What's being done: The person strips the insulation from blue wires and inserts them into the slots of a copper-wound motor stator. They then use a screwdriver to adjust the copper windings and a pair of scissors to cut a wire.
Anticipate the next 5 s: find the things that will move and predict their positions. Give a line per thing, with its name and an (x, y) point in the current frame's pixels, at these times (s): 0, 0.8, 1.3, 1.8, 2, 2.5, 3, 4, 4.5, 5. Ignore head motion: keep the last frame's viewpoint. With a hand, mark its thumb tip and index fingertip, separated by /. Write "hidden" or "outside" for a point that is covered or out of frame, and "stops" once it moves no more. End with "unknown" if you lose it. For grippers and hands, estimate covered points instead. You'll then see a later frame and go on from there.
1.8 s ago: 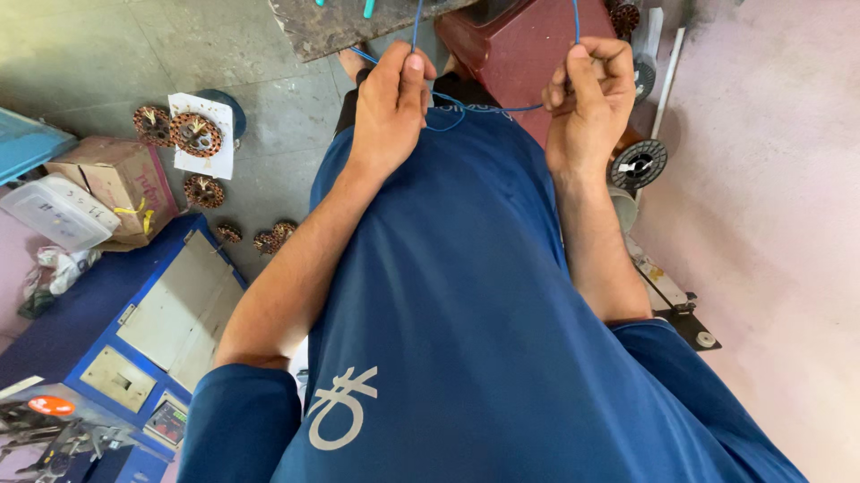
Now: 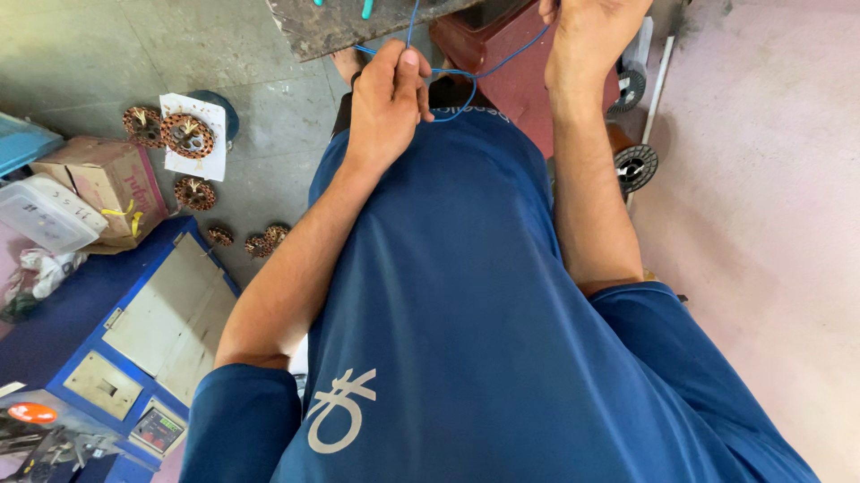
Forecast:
blue insulated wire: (473, 76) (473, 76) (469, 90) stops

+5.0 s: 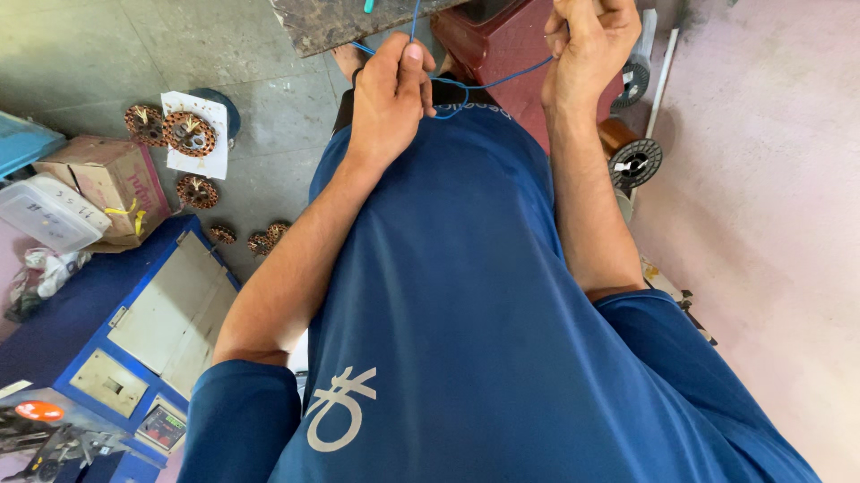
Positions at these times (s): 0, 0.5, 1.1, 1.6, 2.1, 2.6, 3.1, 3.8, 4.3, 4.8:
blue insulated wire: (468, 89) (467, 89) (465, 92) (465, 94) (409, 38) (386, 34) (393, 34) (432, 57) (459, 73) (465, 83)
left hand: (415, 42)/(426, 66) (412, 43)/(424, 68) (412, 47)/(423, 71) (413, 49)/(425, 75) (387, 74)/(406, 92) (350, 25)/(362, 40) (370, 28)/(379, 43) (415, 23)/(422, 13) (445, 40)/(457, 35) (455, 38)/(464, 29)
right hand: outside outside/(573, 1) outside/(571, 5) outside/(572, 8) (521, 80)/(529, 63) (442, 80)/(439, 75) (435, 77)/(435, 75) (497, 109)/(502, 99) (510, 101)/(524, 89) (516, 103)/(531, 88)

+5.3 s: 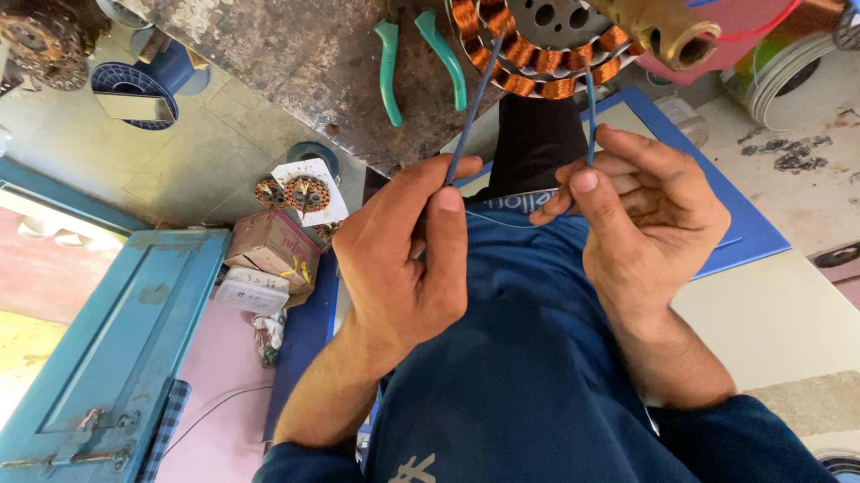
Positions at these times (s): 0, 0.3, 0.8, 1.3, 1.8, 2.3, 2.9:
blue insulated wire: (489, 219) (491, 221) (492, 223) (493, 223) (495, 223) (471, 215) (375, 290)
copper-wound motor stator: (544, 30) (544, 30) (544, 30) (544, 30) (544, 30) (544, 30) outside
left hand: (449, 185)/(462, 158) (450, 175)/(461, 155) (448, 167)/(464, 150) (452, 169)/(464, 148) (454, 166)/(467, 138) (481, 242)/(489, 228) (381, 299)/(385, 292)
right hand: (586, 177)/(609, 136) (590, 175)/(605, 145) (591, 180)/(606, 147) (593, 178)/(608, 150) (589, 177)/(606, 146) (528, 260)/(532, 242) (577, 86)/(594, 56)

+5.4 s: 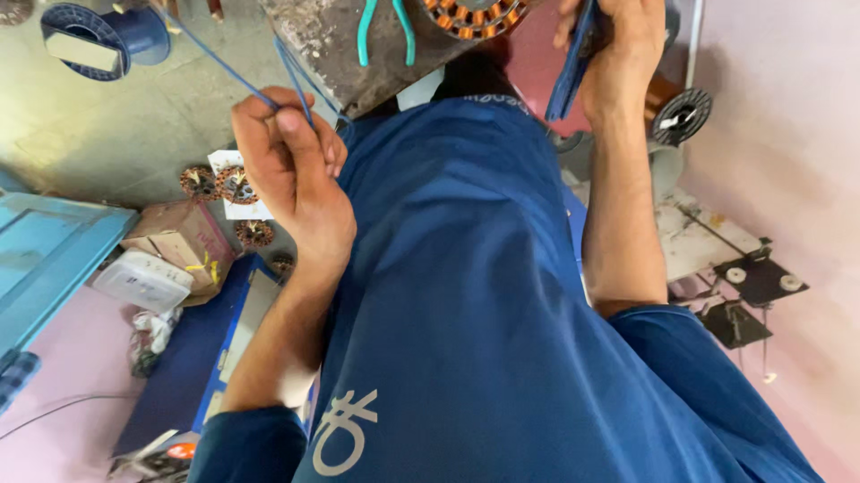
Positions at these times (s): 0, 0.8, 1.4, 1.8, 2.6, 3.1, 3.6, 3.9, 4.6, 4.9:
blue insulated wire: (298, 102) (311, 87) (302, 89) (297, 88) (290, 96) (296, 96) (288, 112) (270, 143) (342, 129) (358, 131)
left hand: (286, 114)/(304, 121) (301, 94)/(316, 100) (291, 99)/(308, 106) (284, 100)/(303, 108) (278, 110)/(297, 115) (283, 109)/(302, 114) (279, 130)/(299, 134) (287, 148)/(301, 148) (291, 132)/(306, 122) (299, 137)/(310, 129)

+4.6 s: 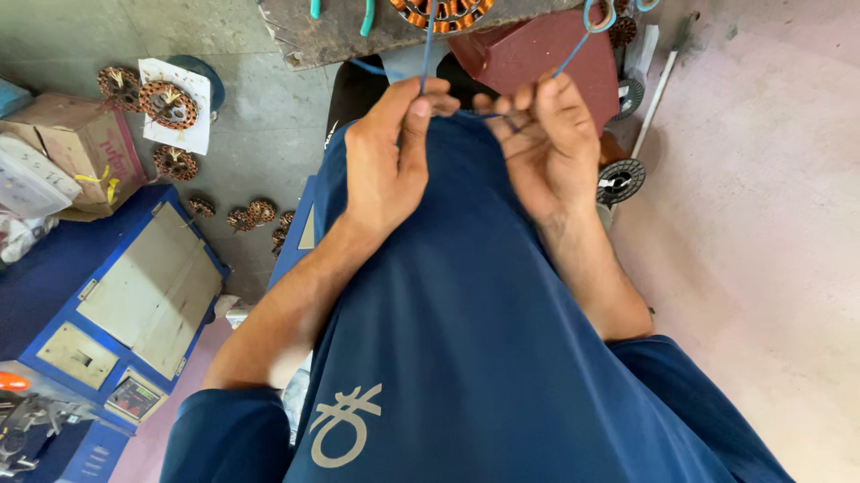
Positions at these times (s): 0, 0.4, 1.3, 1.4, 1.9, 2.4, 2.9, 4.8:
blue insulated wire: (464, 113) (454, 119) (438, 138) (437, 137) (439, 138) (441, 134) (473, 139) (456, 134)
left hand: (428, 97)/(440, 92) (406, 101)/(415, 98) (384, 91)/(392, 104) (377, 84)/(386, 98) outside/(387, 5) outside outside/(484, 11) outside/(448, 19)
right hand: (547, 93)/(541, 91) (595, 54)/(603, 47) (493, 61)/(485, 53) (494, 63)/(487, 52) (497, 69)/(491, 54) (502, 69)/(494, 54) (498, 72)/(504, 71) (503, 63)/(496, 43)

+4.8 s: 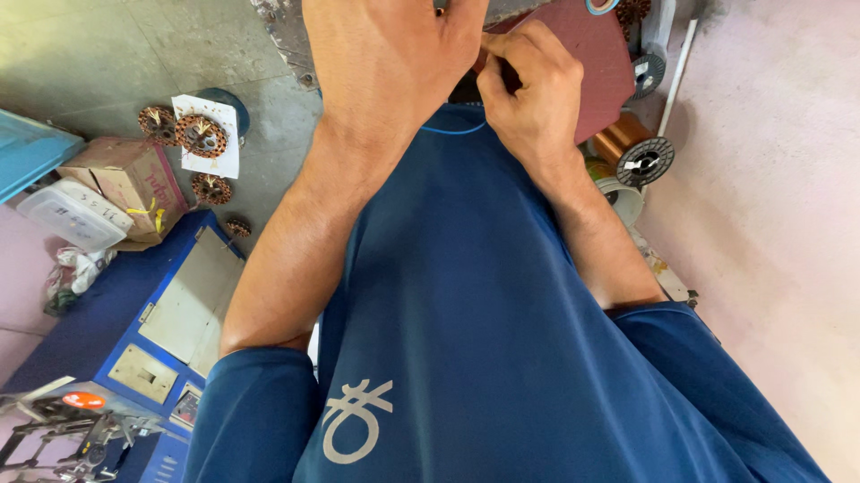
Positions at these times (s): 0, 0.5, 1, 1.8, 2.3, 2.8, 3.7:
blue insulated wire: (453, 131) (454, 130) (448, 130) (423, 131) stops

